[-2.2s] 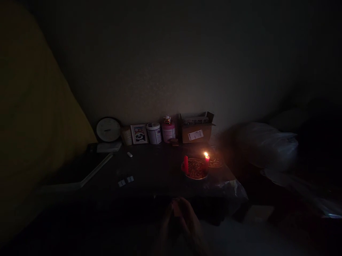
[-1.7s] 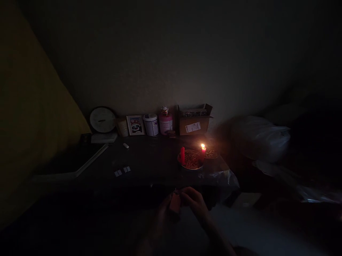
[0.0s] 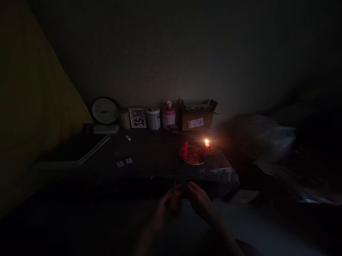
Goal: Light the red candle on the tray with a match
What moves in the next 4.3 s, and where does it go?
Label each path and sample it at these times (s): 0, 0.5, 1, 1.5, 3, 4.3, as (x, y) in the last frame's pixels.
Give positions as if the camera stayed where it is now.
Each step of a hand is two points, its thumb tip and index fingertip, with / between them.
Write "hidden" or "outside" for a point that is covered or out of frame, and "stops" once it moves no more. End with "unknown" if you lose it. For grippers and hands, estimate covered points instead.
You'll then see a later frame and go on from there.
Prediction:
small matchbox: (174, 200) (175, 201) (175, 201) (175, 200) (172, 194) (175, 192)
left hand: (174, 192)/(178, 188) (174, 193)/(178, 187) (174, 192)/(177, 186) (173, 192)/(176, 186) (169, 188)/(172, 180) (175, 188)/(175, 186)
right hand: (185, 193)/(180, 193) (183, 189)/(183, 191) (184, 189)/(182, 191) (184, 190)/(182, 194) (183, 191)/(182, 184) (181, 192)/(179, 184)

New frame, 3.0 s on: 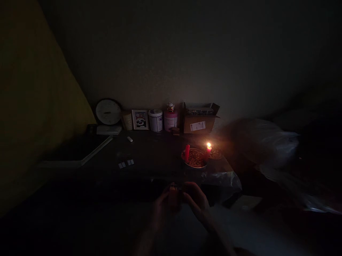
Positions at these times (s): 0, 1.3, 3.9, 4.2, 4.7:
small matchbox: (174, 197) (176, 196) hidden (177, 195) (180, 193)
left hand: (170, 191)/(173, 183) (176, 191)/(176, 189) (175, 193)/(175, 191) (173, 193)/(174, 192) (179, 188)/(176, 184)
right hand: (185, 195)/(184, 188) (183, 196)/(181, 187) (187, 194)/(183, 195) (188, 189)/(185, 191) (199, 191)/(190, 191)

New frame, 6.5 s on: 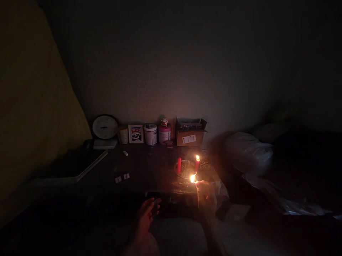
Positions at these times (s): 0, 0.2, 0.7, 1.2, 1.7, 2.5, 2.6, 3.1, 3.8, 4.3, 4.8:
wooden match: (196, 182) (195, 181) (193, 175) (191, 171) (188, 165) (185, 161) (184, 161) (183, 159) (182, 159) (183, 159) (186, 159)
left hand: (154, 202)/(153, 200) (154, 202)/(153, 200) (152, 204)/(153, 201) (151, 205)/(152, 202) (154, 203)/(154, 201) (155, 200)/(155, 200) (156, 201)/(154, 201) (154, 203)/(153, 201) (150, 208)/(149, 203) (151, 205)/(151, 202) (155, 201)/(154, 200)
right hand: (199, 186)/(196, 185) (198, 184)/(196, 184) (196, 179)/(195, 178) (194, 173)/(193, 173) (192, 169)/(192, 169) (189, 163)/(188, 163) (189, 163)/(188, 163) (187, 161)/(186, 162) (185, 160)/(184, 161) (187, 160)/(186, 161) (191, 160)/(190, 160)

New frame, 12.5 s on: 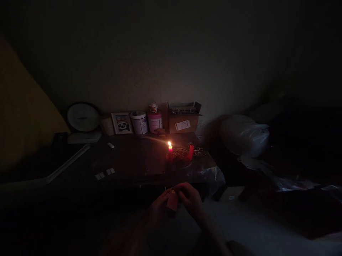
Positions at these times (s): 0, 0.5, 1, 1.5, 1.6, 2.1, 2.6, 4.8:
small matchbox: (172, 201) (167, 205) (167, 205) (168, 206) (168, 207) (168, 207) (168, 208) (175, 184)
right hand: (179, 191)/(174, 190) (179, 199)/(172, 199) (178, 199)/(175, 204) (177, 202)/(176, 203) (177, 201)/(176, 204) (177, 203)/(175, 203) (177, 202)/(175, 204) (179, 194)/(181, 197)

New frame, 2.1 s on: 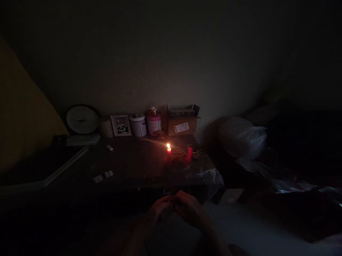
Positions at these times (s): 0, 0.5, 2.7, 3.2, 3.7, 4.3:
small matchbox: (167, 210) (167, 210) (173, 187) (173, 189) (175, 192) (165, 201)
left hand: (172, 202)/(176, 199) (172, 202)/(175, 199) (146, 183)/(150, 180) unknown
right hand: (176, 205)/(174, 205) (176, 205)/(174, 207) (177, 196)/(180, 199) (178, 196)/(180, 198) (182, 201)/(184, 202) (177, 201)/(179, 204)

